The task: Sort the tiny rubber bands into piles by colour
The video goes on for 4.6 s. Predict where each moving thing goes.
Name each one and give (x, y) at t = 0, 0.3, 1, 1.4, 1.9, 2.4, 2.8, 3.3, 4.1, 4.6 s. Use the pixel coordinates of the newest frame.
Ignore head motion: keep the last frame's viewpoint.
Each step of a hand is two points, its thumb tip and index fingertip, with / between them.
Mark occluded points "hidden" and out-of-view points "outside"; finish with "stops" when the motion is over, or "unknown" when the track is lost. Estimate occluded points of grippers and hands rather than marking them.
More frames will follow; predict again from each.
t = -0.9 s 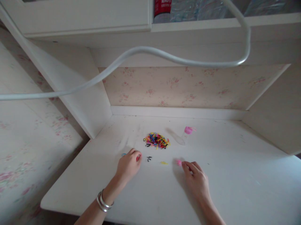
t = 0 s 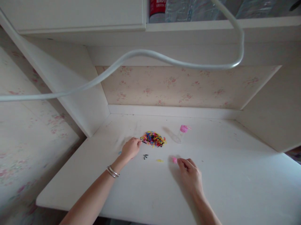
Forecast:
black rubber band: (142, 142) (142, 144) (146, 157) (144, 159) hidden hidden hidden hidden hidden hidden
black rubber band: (143, 144) (141, 148) (141, 148) (141, 148) (141, 148) (141, 148) (141, 148) (141, 148) (142, 147) (146, 157)
pink rubber band: hidden hidden hidden hidden (145, 144) (149, 143) (178, 158) (174, 160) hidden hidden
left hand: (140, 142)/(141, 144) (141, 144)/(139, 150) (144, 155)/(145, 158) (137, 160)/(140, 161) (130, 173)/(134, 177) (130, 174)/(134, 175) (132, 175)/(135, 174) (133, 173)/(136, 173) (141, 149)/(141, 151) (144, 159)/(146, 159)
right hand: (180, 160)/(176, 163) (180, 160)/(176, 163) (179, 161)/(176, 163) (177, 161)/(174, 162) (147, 148)/(146, 146) (151, 145)/(151, 146) (180, 158)/(178, 160) (181, 160)/(178, 161) (186, 160)/(184, 161) (186, 160)/(184, 161)

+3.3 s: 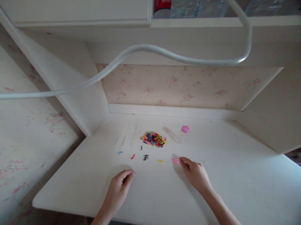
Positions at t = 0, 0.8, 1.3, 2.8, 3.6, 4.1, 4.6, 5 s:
black rubber band: (141, 148) (142, 148) (147, 157) hidden hidden hidden hidden hidden
red rubber band: hidden hidden hidden (162, 145) (163, 142) (146, 150) (139, 160) (132, 157)
red rubber band: hidden hidden hidden (161, 145) (163, 142) (147, 150) (140, 154) (141, 156)
left hand: (134, 173)/(136, 174) (141, 149)/(141, 151) (145, 159)/(146, 160) (131, 172)/(133, 171) (132, 172)/(134, 173) (142, 155)/(143, 153) (137, 161)/(140, 163) (129, 158)/(132, 158)
right hand: (182, 161)/(179, 161) (188, 161)/(185, 161) (188, 161)/(185, 161) (163, 146)/(163, 147) (164, 143)/(164, 143) (151, 150)/(149, 152) (146, 154)/(143, 157) (146, 158)/(144, 159)

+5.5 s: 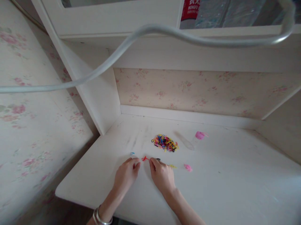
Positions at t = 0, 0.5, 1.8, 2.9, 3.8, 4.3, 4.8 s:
yellow rubber band: hidden hidden hidden (167, 148) (172, 165) (173, 165) hidden
left hand: (139, 163)/(140, 161) (140, 166)/(141, 165) (146, 172)/(147, 172) (146, 174)/(148, 175) (147, 175)/(149, 174) (148, 174)/(149, 174) (160, 149)/(159, 151)
right hand: (153, 162)/(151, 164) (149, 162)/(148, 165) (171, 170)/(168, 172) (168, 150)/(168, 153) (176, 168)/(175, 172) (194, 171)/(192, 172) (199, 170)/(194, 172)

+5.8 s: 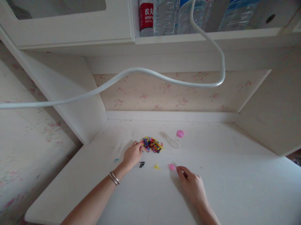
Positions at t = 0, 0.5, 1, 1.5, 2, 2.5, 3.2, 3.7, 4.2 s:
pink rubber band: (143, 146) (155, 154) (174, 167) (173, 167) hidden hidden hidden hidden hidden
yellow rubber band: hidden hidden hidden hidden hidden (143, 148) (149, 147) (156, 166) (158, 166)
left hand: (142, 147)/(143, 148) (154, 154)/(154, 156) (172, 164)/(172, 169) (143, 163)/(145, 163) (127, 179)/(130, 177) (127, 180)/(131, 179) (128, 181)/(131, 183) (129, 181)/(133, 180) (131, 181)/(134, 180)
right hand: (179, 168)/(176, 170) (187, 164)/(184, 166) (188, 163)/(184, 166) (188, 164)/(185, 166) (157, 159)/(156, 160) (142, 149)/(143, 151) (149, 147)/(148, 149) (158, 165)/(157, 168) (176, 164)/(176, 166)

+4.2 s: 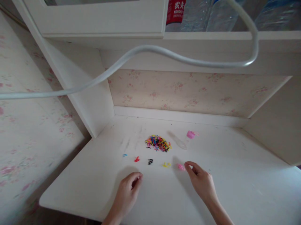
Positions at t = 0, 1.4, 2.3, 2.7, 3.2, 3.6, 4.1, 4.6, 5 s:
yellow rubber band: hidden hidden (149, 145) (150, 146) (159, 152) (164, 167) (165, 167) (165, 167) hidden
left hand: (142, 177)/(145, 176) (166, 178)/(168, 173) (146, 185)/(149, 193) (146, 186)/(149, 194) (152, 187)/(156, 185) (163, 179)/(166, 175) (157, 174)/(160, 172) (158, 175)/(161, 171) (147, 180)/(151, 179)
right hand: (187, 165)/(185, 166) (193, 168)/(189, 169) (151, 147)/(152, 149) (151, 146)/(153, 149) (160, 154)/(159, 157) (177, 173)/(174, 175) (170, 175)/(166, 172) (172, 174)/(169, 175) (178, 155)/(176, 154)

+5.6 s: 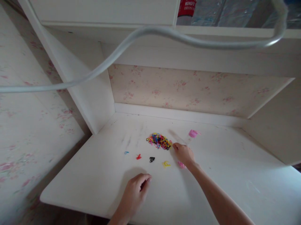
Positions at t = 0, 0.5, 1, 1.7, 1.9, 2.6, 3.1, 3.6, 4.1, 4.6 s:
yellow rubber band: (172, 145) (176, 150) (167, 164) (168, 164) hidden hidden hidden hidden hidden hidden
yellow rubber band: hidden hidden hidden hidden hidden (163, 136) (161, 137) (170, 162) (169, 164) hidden
left hand: (150, 179)/(154, 179) (151, 181)/(155, 180) (151, 181)/(156, 179) (163, 158)/(163, 159) (165, 143)/(165, 145) (164, 140)/(164, 141) (163, 137)/(162, 139) (170, 161)/(167, 166) (156, 157)/(155, 161) (137, 171)/(139, 170)
right hand: (175, 145)/(174, 148) (178, 151)/(177, 153) (170, 167)/(168, 167) (191, 161)/(187, 162) (192, 160)/(187, 162) (192, 160)/(187, 162) (192, 160)/(187, 161) (192, 160)/(187, 162) (191, 161)/(186, 162) (181, 155)/(178, 156)

